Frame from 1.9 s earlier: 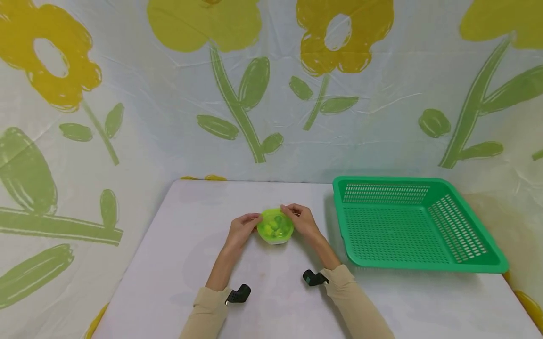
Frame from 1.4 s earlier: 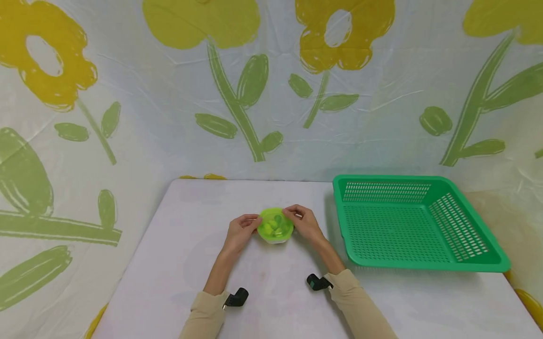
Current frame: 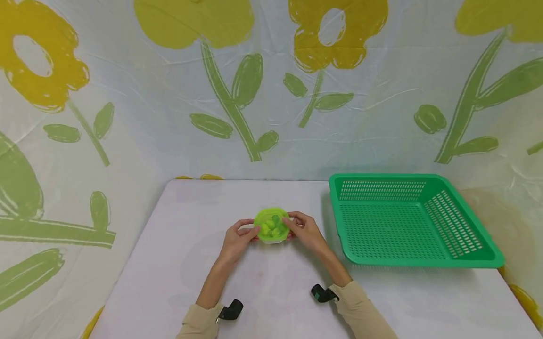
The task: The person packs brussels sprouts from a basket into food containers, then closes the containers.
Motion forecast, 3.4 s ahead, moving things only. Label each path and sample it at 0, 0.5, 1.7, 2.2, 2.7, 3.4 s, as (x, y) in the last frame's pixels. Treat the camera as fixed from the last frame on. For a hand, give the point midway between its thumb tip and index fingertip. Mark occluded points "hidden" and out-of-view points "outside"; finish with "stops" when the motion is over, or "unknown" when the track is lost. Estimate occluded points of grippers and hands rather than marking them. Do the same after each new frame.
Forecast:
left hand: (259, 226) (259, 227) (259, 225) (254, 222) (250, 218) unknown
right hand: (284, 219) (284, 219) (284, 221) (291, 219) (296, 216) unknown

